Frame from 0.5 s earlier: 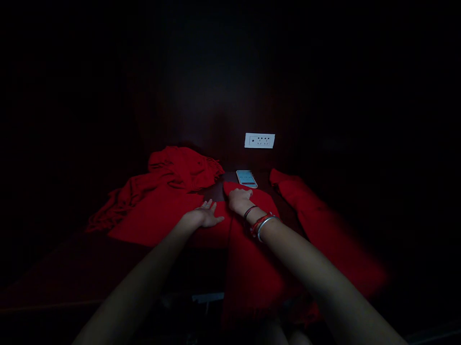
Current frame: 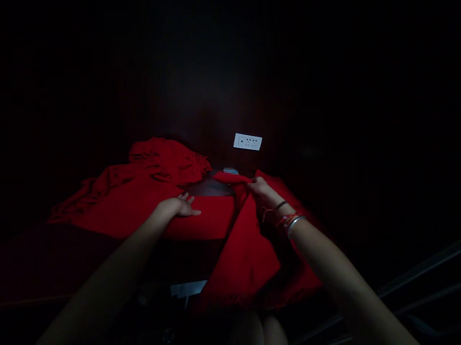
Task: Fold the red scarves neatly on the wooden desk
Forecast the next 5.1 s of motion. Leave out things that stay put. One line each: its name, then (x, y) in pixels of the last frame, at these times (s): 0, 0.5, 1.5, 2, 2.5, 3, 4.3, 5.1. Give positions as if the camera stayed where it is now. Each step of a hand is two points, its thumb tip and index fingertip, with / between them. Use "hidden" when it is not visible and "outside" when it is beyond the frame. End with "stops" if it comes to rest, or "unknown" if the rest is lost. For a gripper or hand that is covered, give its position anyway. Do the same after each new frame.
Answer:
red fringed scarf: (243, 235) (253, 236) (233, 233) (224, 237) (237, 234) (236, 233) (234, 230) (234, 230)
left hand: (199, 213)/(190, 199) (225, 211)/(223, 197) (215, 201)/(204, 187) (214, 201)/(203, 190) (215, 211)/(218, 197) (219, 205)/(217, 202) (216, 201)/(209, 191) (198, 200)/(195, 191)
right hand: (246, 188)/(246, 188) (269, 201)/(269, 199) (243, 208)/(243, 199) (242, 231)/(242, 208) (250, 211)/(250, 200) (254, 213)/(246, 203) (218, 206)/(219, 194) (207, 211)/(216, 207)

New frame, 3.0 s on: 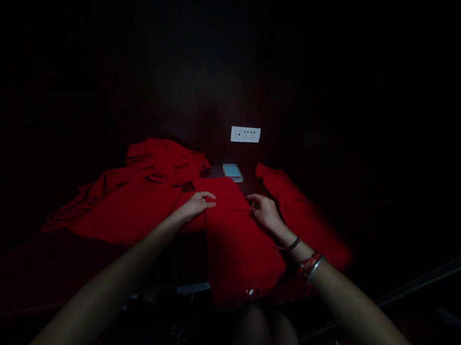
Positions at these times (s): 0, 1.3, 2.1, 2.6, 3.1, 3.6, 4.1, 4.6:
left hand: (217, 203)/(215, 201) (214, 200)/(208, 189) (196, 199)/(193, 190) (198, 199)/(194, 191) (198, 194)/(193, 189) (205, 192)/(200, 177) (198, 197)/(190, 192) (212, 209)/(199, 197)
right hand: (254, 210)/(246, 199) (216, 205)/(218, 192) (204, 211)/(214, 205) (220, 201)/(218, 204) (203, 214)/(208, 215) (225, 226)/(224, 210) (214, 192)/(217, 190) (227, 175)/(227, 175)

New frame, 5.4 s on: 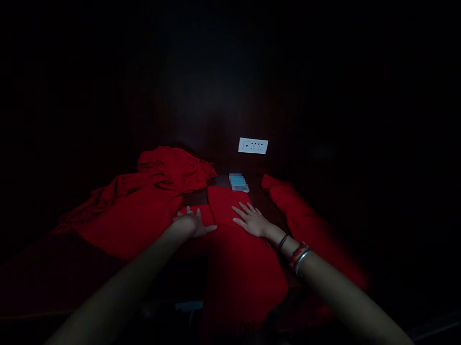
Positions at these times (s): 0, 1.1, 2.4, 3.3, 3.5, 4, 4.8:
left hand: (217, 226)/(199, 211) (221, 209)/(210, 198) (222, 200)/(222, 187) (226, 210)/(220, 199) (225, 212)/(221, 202) (224, 209)/(220, 196) (232, 235)/(225, 213)
right hand: (234, 220)/(233, 207) (249, 196)/(252, 188) (249, 195)/(252, 188) (241, 211)/(241, 200) (252, 209)/(256, 196) (256, 207)/(252, 199) (251, 223)/(251, 216)

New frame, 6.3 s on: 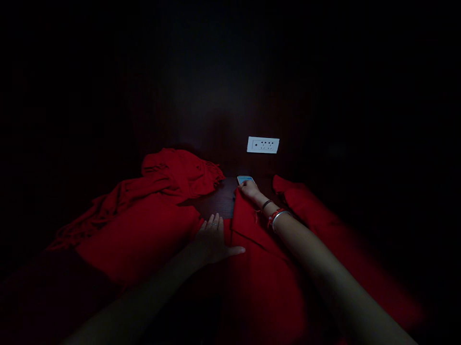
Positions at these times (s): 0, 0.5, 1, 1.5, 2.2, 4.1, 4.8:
red fringed scarf: (259, 254) (257, 253) (254, 252) (254, 259) (253, 266) (254, 267) (259, 267)
left hand: (245, 249)/(221, 218) (244, 249)/(221, 219) (241, 232)/(226, 207) (241, 235)/(234, 217) (239, 241)/(238, 222) (228, 228)/(232, 228) (227, 227)/(234, 221)

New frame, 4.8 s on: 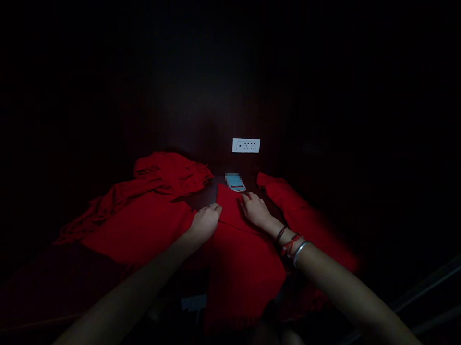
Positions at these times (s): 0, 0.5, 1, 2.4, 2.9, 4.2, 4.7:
red fringed scarf: (241, 244) (241, 246) (241, 246) (241, 246) (241, 246) (235, 253) (238, 252)
left hand: (215, 215)/(221, 211) (226, 223)/(221, 210) (227, 224)/(220, 211) (224, 221)/(216, 207) (206, 223)/(196, 210) (212, 246)/(209, 220) (213, 261)/(213, 230)
right hand: (241, 206)/(241, 199) (238, 217)/(243, 204) (222, 205)/(222, 197) (238, 215)/(239, 203) (229, 218)/(230, 206) (226, 220)/(219, 212) (233, 214)/(227, 209)

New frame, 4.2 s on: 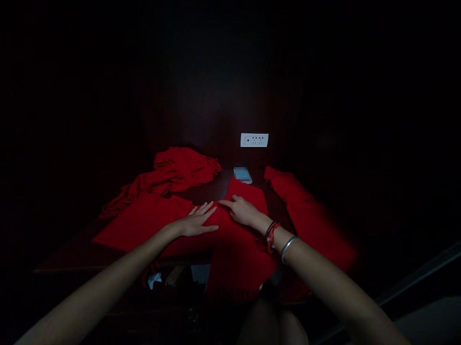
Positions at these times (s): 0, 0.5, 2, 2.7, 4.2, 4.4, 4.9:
red fringed scarf: (239, 238) (242, 238) (248, 231) (248, 231) (240, 233) (241, 231) (245, 227)
left hand: (218, 229)/(216, 207) (218, 241)/(220, 216) (230, 199)/(226, 190) (235, 201)/(234, 192) (233, 197)/(233, 179) (209, 190)/(209, 186) (200, 199)/(202, 197)
right hand: (231, 208)/(225, 201) (238, 203)/(233, 199) (236, 202)/(235, 193) (253, 197)/(255, 189) unknown

